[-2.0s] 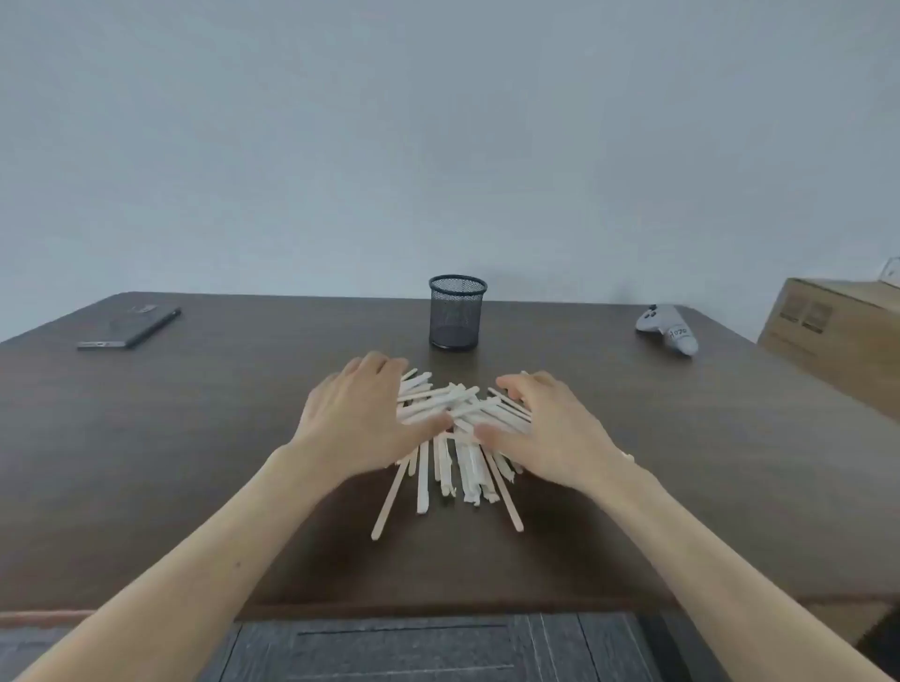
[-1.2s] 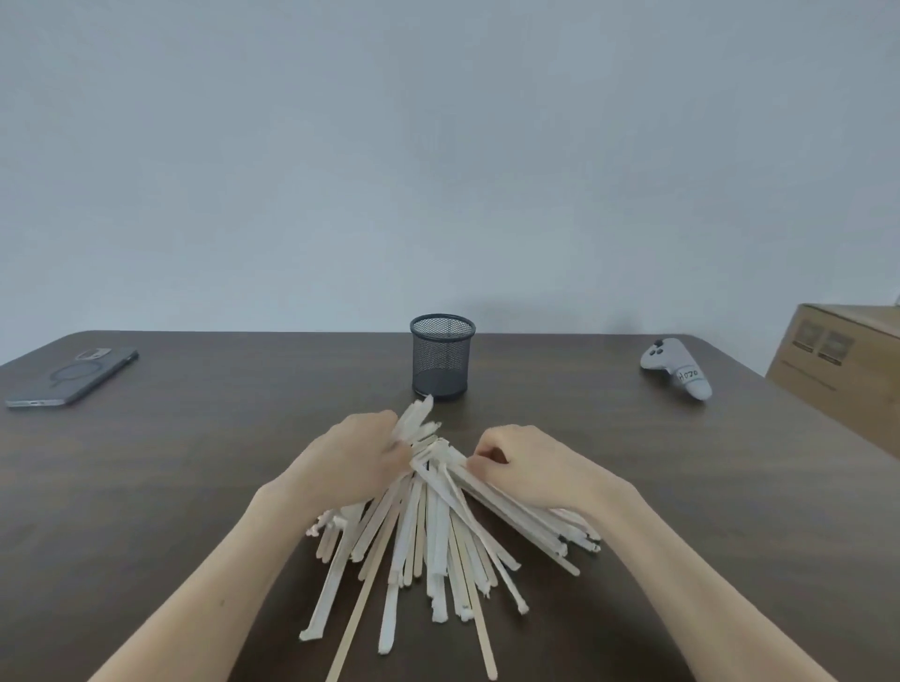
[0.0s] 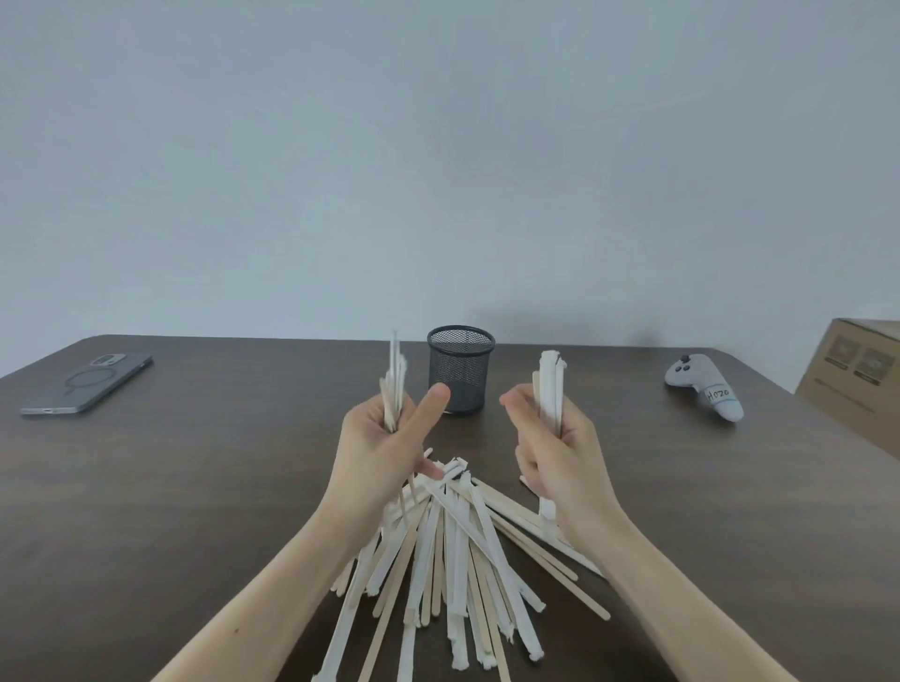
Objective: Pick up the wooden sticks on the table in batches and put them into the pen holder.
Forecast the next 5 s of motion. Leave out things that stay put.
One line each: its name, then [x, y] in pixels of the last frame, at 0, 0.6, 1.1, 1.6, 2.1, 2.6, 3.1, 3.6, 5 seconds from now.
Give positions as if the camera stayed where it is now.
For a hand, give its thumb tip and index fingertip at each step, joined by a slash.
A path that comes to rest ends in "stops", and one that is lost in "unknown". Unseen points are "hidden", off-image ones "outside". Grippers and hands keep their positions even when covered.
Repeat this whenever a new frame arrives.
bunch of wooden sticks: [397, 415] [424, 329] [444, 295] [444, 353] hidden hidden hidden hidden hidden
bunch of wooden sticks: [548, 433] [522, 332] [488, 302] [474, 356] hidden hidden hidden hidden hidden
bunch of wooden sticks: hidden hidden hidden hidden hidden [391, 515] [392, 447] [400, 424] [445, 344]
bunch of wooden sticks: hidden hidden hidden hidden hidden [507, 505] [520, 453] [522, 446] [466, 337]
left hand: [446, 392]/[411, 445] [437, 277]/[436, 330] [454, 270]/[451, 310] [447, 300]/[407, 287] [453, 493]/[407, 478] [432, 477]/[415, 489] [407, 403]/[408, 430] [458, 382]/[432, 439] [455, 292]/[433, 316]
right hand: [507, 396]/[506, 411] [522, 282]/[515, 337] [482, 263]/[481, 303] [485, 331]/[509, 321] [445, 510]/[493, 487] [489, 470]/[491, 482] [509, 400]/[501, 399] [492, 393]/[496, 427] [469, 288]/[480, 303]

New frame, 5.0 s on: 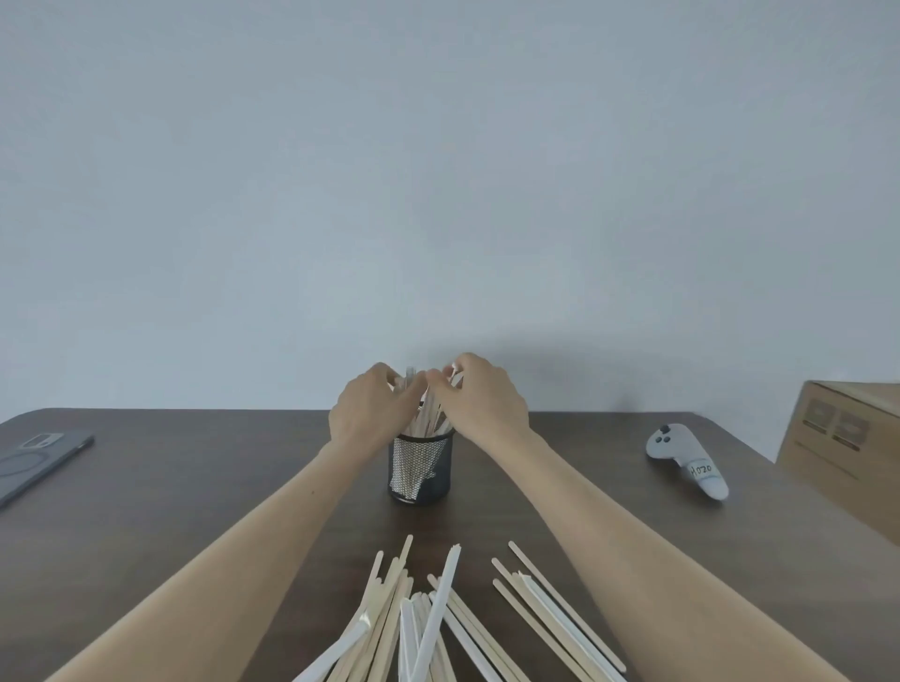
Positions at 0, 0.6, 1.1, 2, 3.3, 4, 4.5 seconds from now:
bunch of wooden sticks: hidden outside [327, 661] [335, 618] [363, 563] [355, 583] [380, 378]
bunch of wooden sticks: hidden outside [449, 628] [470, 569] [473, 567] [465, 570] [458, 366]
left hand: [422, 370]/[400, 394] [407, 594]/[339, 593] [384, 619]/[357, 628] [355, 549]/[336, 595] [414, 498]/[411, 576] [373, 496]/[369, 584] [386, 322]/[386, 369]
right hand: [435, 369]/[448, 381] [404, 588]/[448, 547] [430, 612]/[452, 600] [467, 554]/[462, 574] [433, 522]/[423, 540] [447, 530]/[449, 630] [447, 331]/[445, 382]

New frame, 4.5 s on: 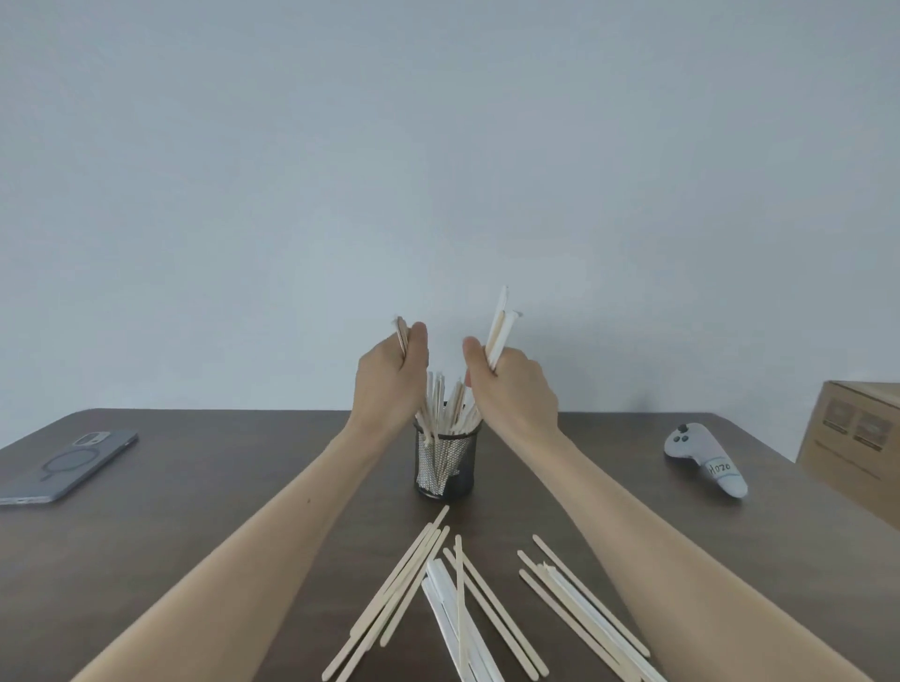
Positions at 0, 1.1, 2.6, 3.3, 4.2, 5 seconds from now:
bunch of wooden sticks: [387, 602] [387, 602] [391, 555] [368, 498] [369, 535] [424, 381]
bunch of wooden sticks: [461, 619] [461, 619] [482, 576] [516, 515] [482, 529] [460, 383]
left hand: [418, 325]/[419, 368] [433, 570]/[386, 554] [390, 563]/[389, 550] [412, 465]/[368, 526] [376, 459]/[387, 530] [432, 339]/[421, 384]
right hand: [474, 333]/[472, 381] [441, 532]/[488, 501] [456, 571]/[479, 551] [485, 476]/[481, 522] [474, 475]/[465, 547] [447, 344]/[467, 378]

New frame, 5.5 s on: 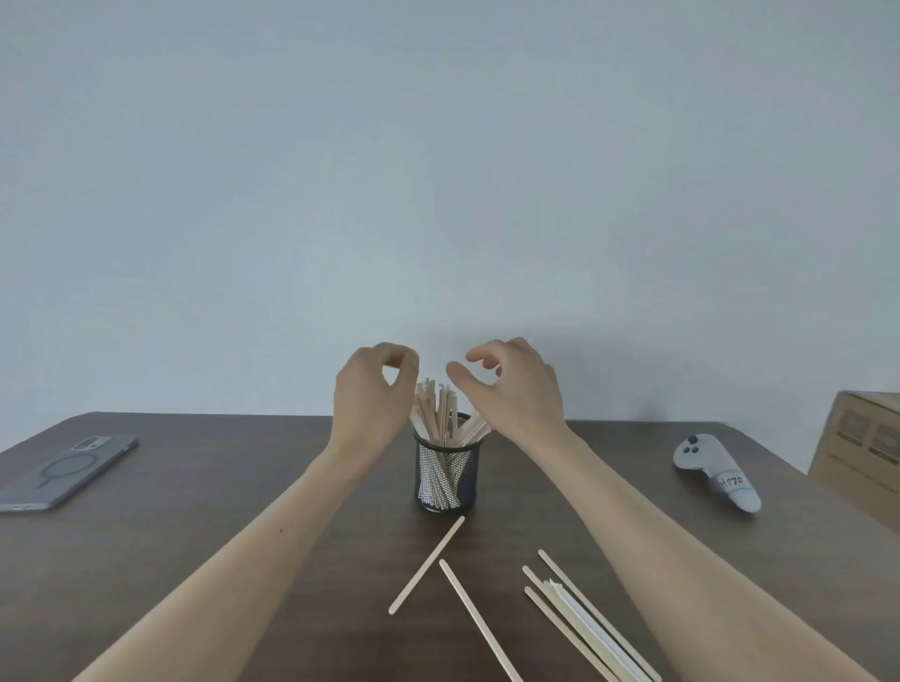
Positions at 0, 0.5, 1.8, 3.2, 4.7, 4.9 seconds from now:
bunch of wooden sticks: [588, 623] [588, 623] [597, 645] [518, 540] [459, 410] [459, 420]
single wooden stick: [426, 565] [423, 574] [514, 585] [403, 513] [429, 403] [429, 410]
left hand: [409, 354]/[416, 358] [436, 565]/[417, 561] [497, 588]/[511, 600] [418, 519]/[444, 548] [447, 379]/[430, 379] [444, 380]/[424, 385]
right hand: [452, 363]/[465, 359] [444, 582]/[465, 557] [606, 660]/[623, 636] [515, 518]/[505, 546] [452, 346]/[469, 372] [454, 344]/[466, 369]

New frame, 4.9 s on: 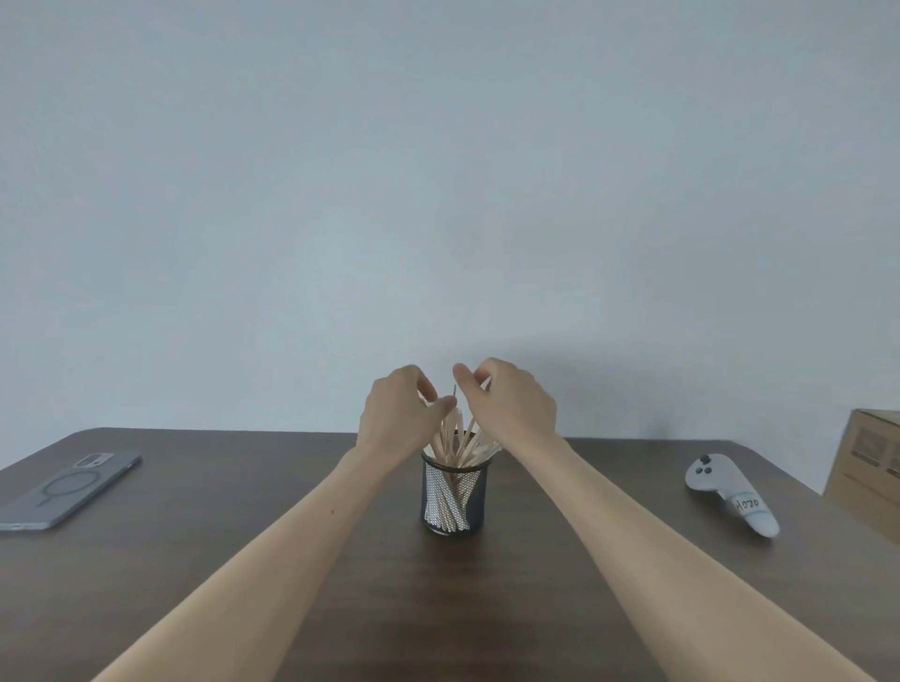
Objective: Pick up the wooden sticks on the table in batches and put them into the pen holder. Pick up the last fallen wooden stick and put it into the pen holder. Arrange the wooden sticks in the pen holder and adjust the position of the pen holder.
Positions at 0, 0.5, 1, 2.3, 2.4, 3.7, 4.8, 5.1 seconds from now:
black mesh pen holder: [454, 494] [454, 494] [454, 494] [454, 494] [454, 494] [453, 489] [457, 566] [456, 564]
single wooden stick: [437, 429] [451, 505] [465, 584] [469, 403] [463, 425] hidden hidden hidden
left hand: [453, 398]/[432, 403] [435, 527]/[407, 490] [445, 515]/[411, 465] [399, 550]/[408, 534] [401, 548]/[411, 533] [420, 530]/[416, 495] [457, 617]/[450, 542] [455, 616]/[452, 542]
right hand: [463, 362]/[475, 387] [539, 443]/[533, 422] [488, 534]/[492, 474] [469, 395]/[469, 386] [473, 401]/[480, 384] [430, 516]/[491, 444] [483, 473]/[477, 486] [501, 468]/[480, 423]

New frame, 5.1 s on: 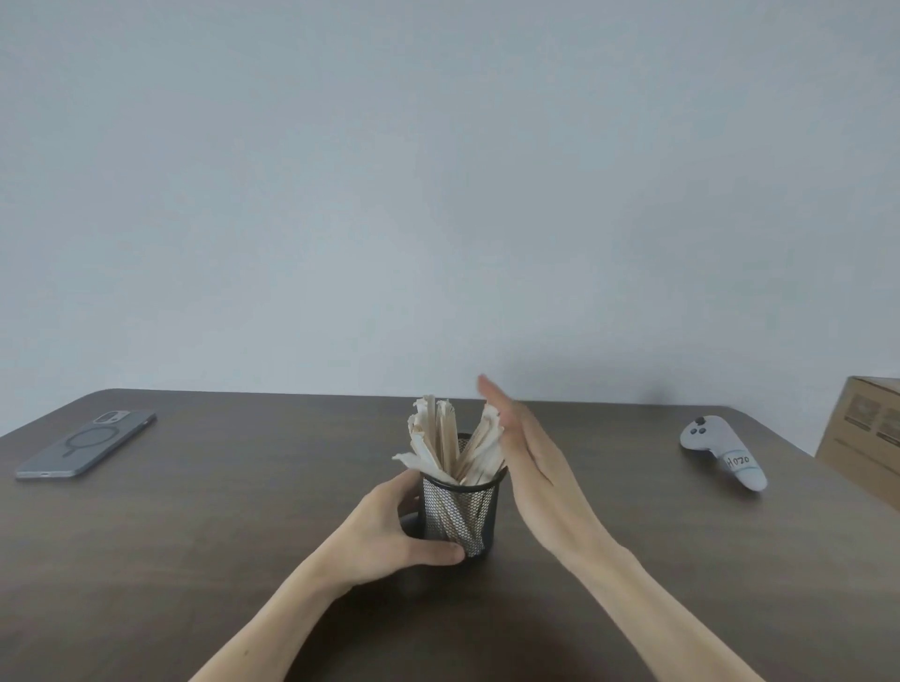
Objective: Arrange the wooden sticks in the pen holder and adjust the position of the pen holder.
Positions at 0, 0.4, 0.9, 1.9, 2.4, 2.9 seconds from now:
black mesh pen holder: [458, 509] [458, 510] [458, 512] [458, 512] [458, 508] [510, 505]
left hand: [458, 554]/[455, 490] [452, 553]/[454, 490] [459, 554]/[456, 484] [452, 554]/[444, 476] [451, 545]/[448, 481] [513, 547]/[500, 479]
right hand: [503, 416]/[483, 375] [439, 507]/[458, 398] [477, 449]/[470, 457] [482, 542]/[481, 459] [467, 535]/[477, 482] [509, 536]/[514, 488]

